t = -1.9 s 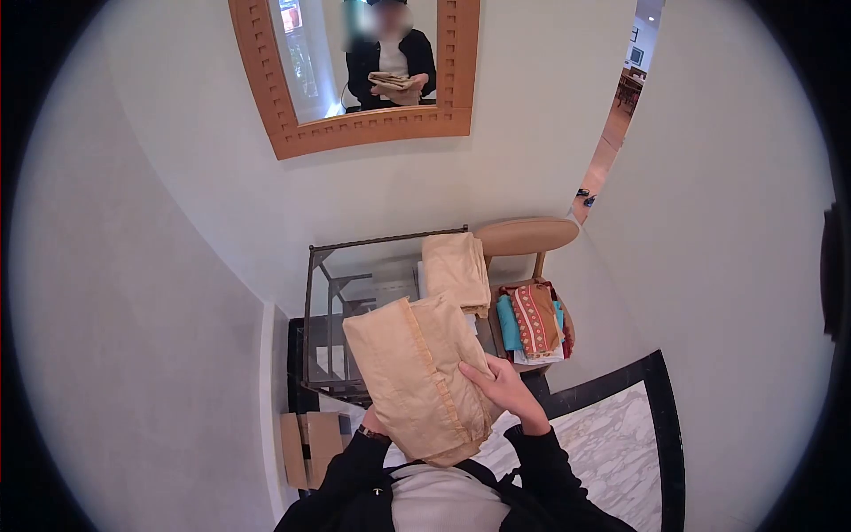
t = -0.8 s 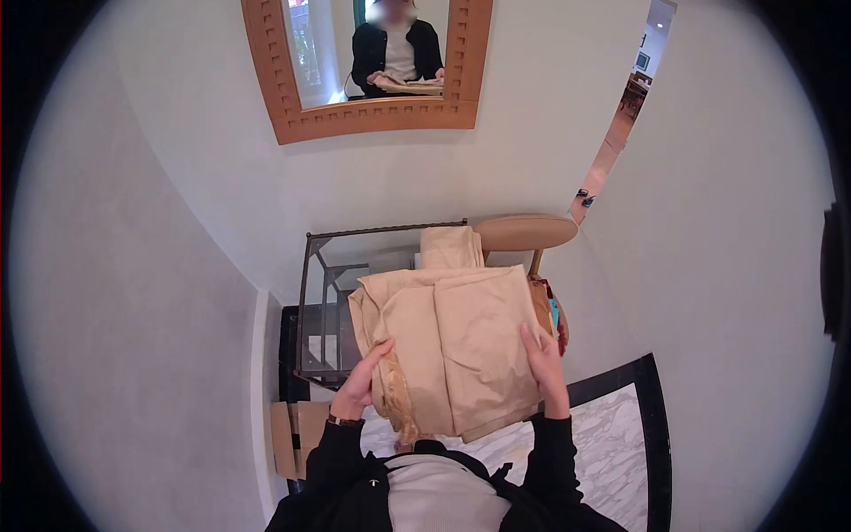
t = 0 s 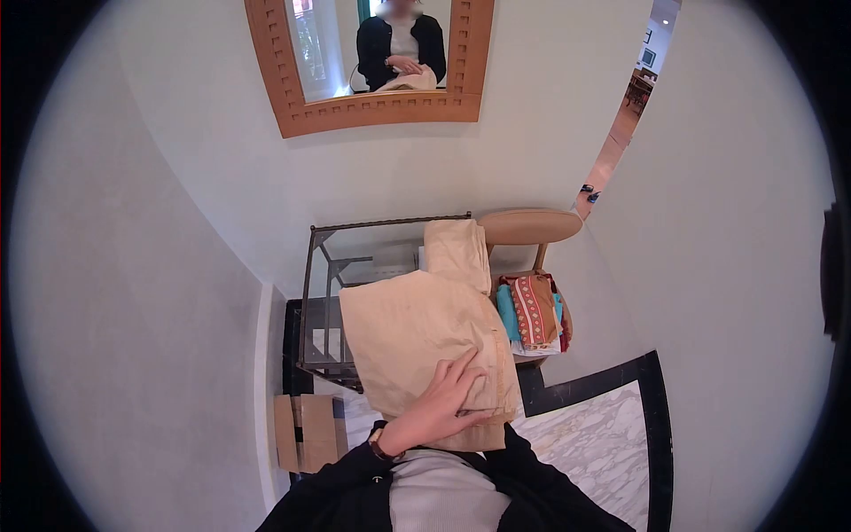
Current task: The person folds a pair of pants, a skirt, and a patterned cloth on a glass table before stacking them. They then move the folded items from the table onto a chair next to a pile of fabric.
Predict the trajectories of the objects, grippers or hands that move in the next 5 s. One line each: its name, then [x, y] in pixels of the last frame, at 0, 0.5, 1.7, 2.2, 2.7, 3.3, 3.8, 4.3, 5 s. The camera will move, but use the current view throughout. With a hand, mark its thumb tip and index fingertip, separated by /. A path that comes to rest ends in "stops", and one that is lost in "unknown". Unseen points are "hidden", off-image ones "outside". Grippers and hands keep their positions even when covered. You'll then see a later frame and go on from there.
beige skirt with satin trim: [425, 352] [451, 374] [449, 401] [472, 419] [468, 415] [523, 393] [512, 385] [540, 377] [527, 386]
left hand: [486, 407]/[485, 370] [440, 356]/[436, 352] [425, 405]/[437, 365] [458, 418]/[457, 394] [449, 402]/[446, 388] [441, 416]/[433, 402] [414, 400]/[419, 372] [405, 396]/[404, 391] [289, 401]/[289, 395]
right hand: [469, 352]/[442, 348] [457, 357]/[429, 355] [453, 394]/[441, 351] [483, 401]/[467, 386] [503, 387]/[493, 372] [634, 328]/[615, 335] [631, 312]/[614, 320] [688, 300]/[674, 295] [784, 265]/[782, 252]

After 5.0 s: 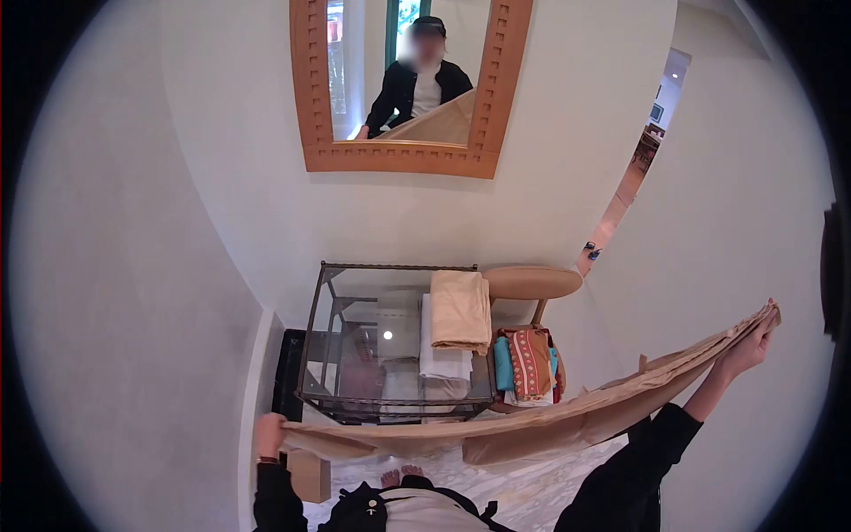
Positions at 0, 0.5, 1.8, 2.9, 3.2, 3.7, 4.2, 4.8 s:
beige skirt with satin trim: [525, 428] [423, 383] [374, 354] [365, 461] [401, 490] [398, 453] [400, 455] [431, 432]
left hand: [284, 427]/[285, 421] [149, 351]/[149, 345] [86, 293]/[89, 282] [63, 348]/[58, 339] [211, 250]/[215, 236] [376, 304]/[393, 300] [403, 338]/[409, 300] [387, 522]/[403, 497]
right hand: [770, 313]/[769, 301] [716, 256]/[710, 260] [705, 253]/[698, 249] [731, 339]/[730, 332] [679, 260]/[668, 258] [435, 299]/[424, 294] [411, 319]/[392, 327] [473, 298]/[460, 295]

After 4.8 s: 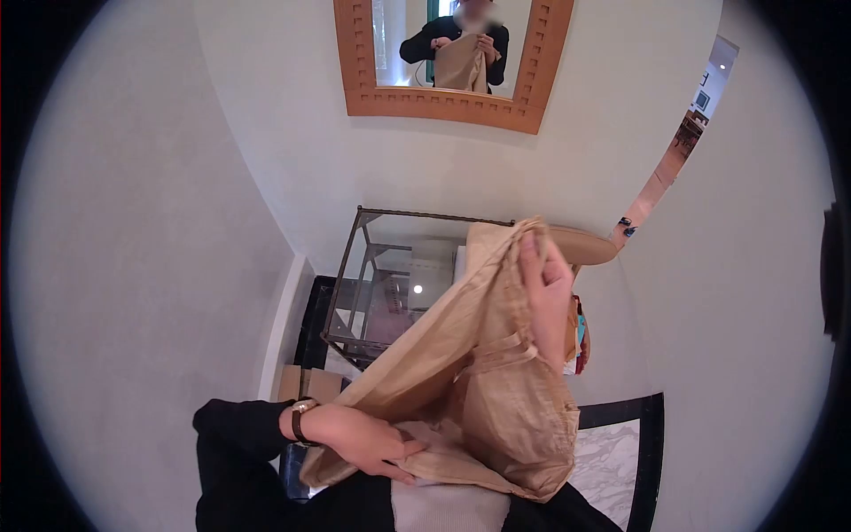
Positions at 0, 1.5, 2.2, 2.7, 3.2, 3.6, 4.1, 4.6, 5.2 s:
beige skirt with satin trim: [465, 379] [341, 227] [186, 239] [151, 246] [152, 271] [184, 280] [226, 328] [311, 482] [339, 443]
left hand: [405, 474]/[424, 448] [42, 242]/[36, 214] unknown
right hand: [524, 239]/[510, 236] [616, 74]/[597, 68] [296, 24]/[287, 34] outside/[283, 4] outside/[287, 9] [344, 31]/[332, 38] [461, 126]/[445, 125] [658, 385]/[642, 384] [279, 335]/[282, 306]

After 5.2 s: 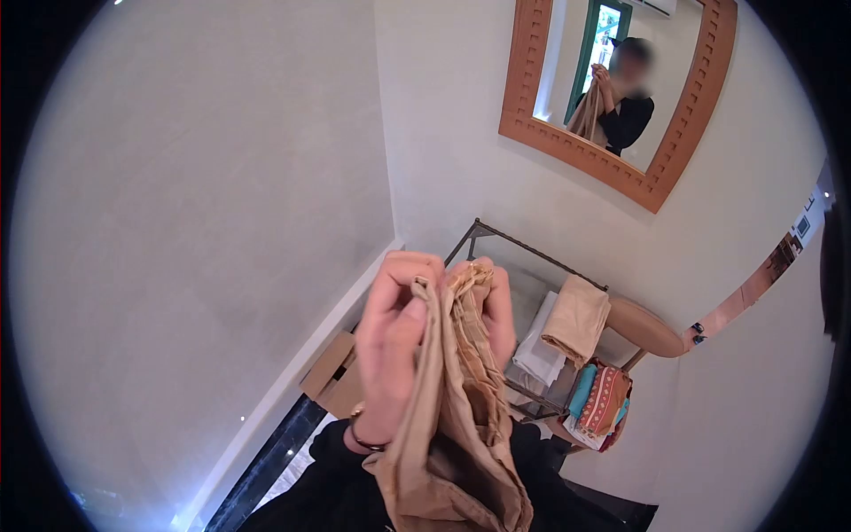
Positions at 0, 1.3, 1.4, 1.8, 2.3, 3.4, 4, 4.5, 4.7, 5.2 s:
beige skirt with satin trim: [449, 412] [485, 319] [474, 313] [425, 263] [328, 193] hidden [638, 279] [690, 351] [675, 357] [570, 293]
left hand: [422, 300]/[438, 294] [397, 424]/[381, 404] [374, 398]/[350, 381] [237, 301]/[227, 268] [154, 114]/[154, 80] unknown
right hand: [429, 295]/[441, 271] [592, 239]/[567, 234] [594, 231]/[569, 230] [569, 160]/[543, 159] [438, 31]/[428, 48] unknown

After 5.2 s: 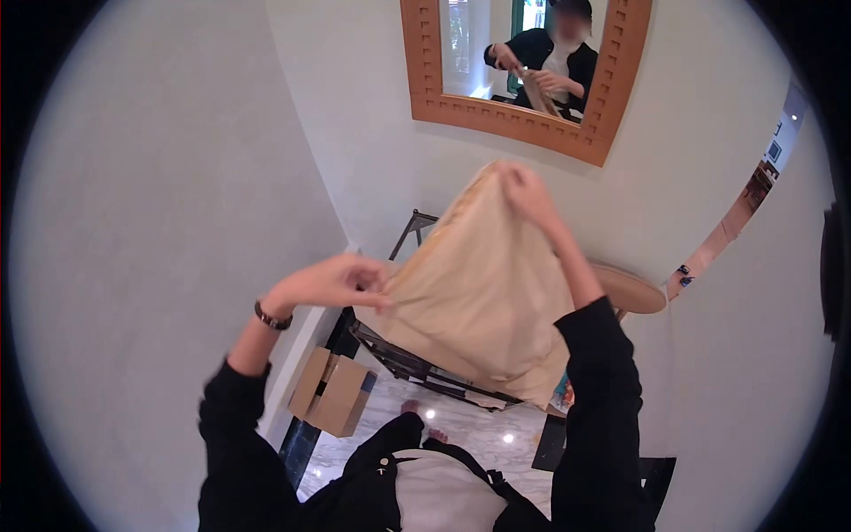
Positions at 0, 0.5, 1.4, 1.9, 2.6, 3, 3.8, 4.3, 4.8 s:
beige skirt with satin trim: [479, 293] [417, 288] [449, 316] [448, 313] [462, 329] stops
left hand: [393, 310]/[391, 302] [345, 298]/[344, 295] [352, 305]/[360, 307] [346, 298]/[350, 299] [345, 324]/[335, 323] [435, 349]/[436, 336] [527, 309]/[526, 300] [519, 305]/[513, 301] [515, 308]/[517, 302]
right hand: [503, 167]/[499, 172] [406, 205]/[414, 206] [534, 369]/[548, 373] [545, 366]/[554, 371] [559, 370]/[565, 373] [565, 328]/[570, 318] [574, 313]/[574, 313] [570, 312]/[572, 313] [566, 310]/[567, 312]

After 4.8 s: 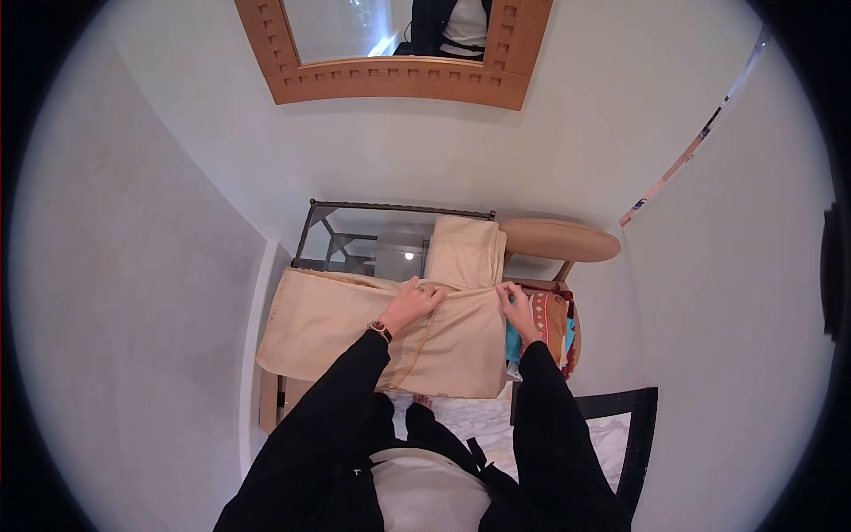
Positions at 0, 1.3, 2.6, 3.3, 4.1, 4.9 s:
beige skirt with satin trim: [383, 332] [382, 331] [307, 321] [356, 328] stops
left hand: [433, 302]/[434, 294] [399, 393]/[387, 350] [365, 385]/[364, 377] [376, 398]/[383, 389] [304, 385]/[300, 372] [353, 357]/[352, 332]
right hand: [498, 287]/[500, 288] [496, 348]/[503, 340] [320, 334]/[324, 306] [407, 330]/[412, 325] [411, 331]/[416, 324] [393, 329]/[404, 311]

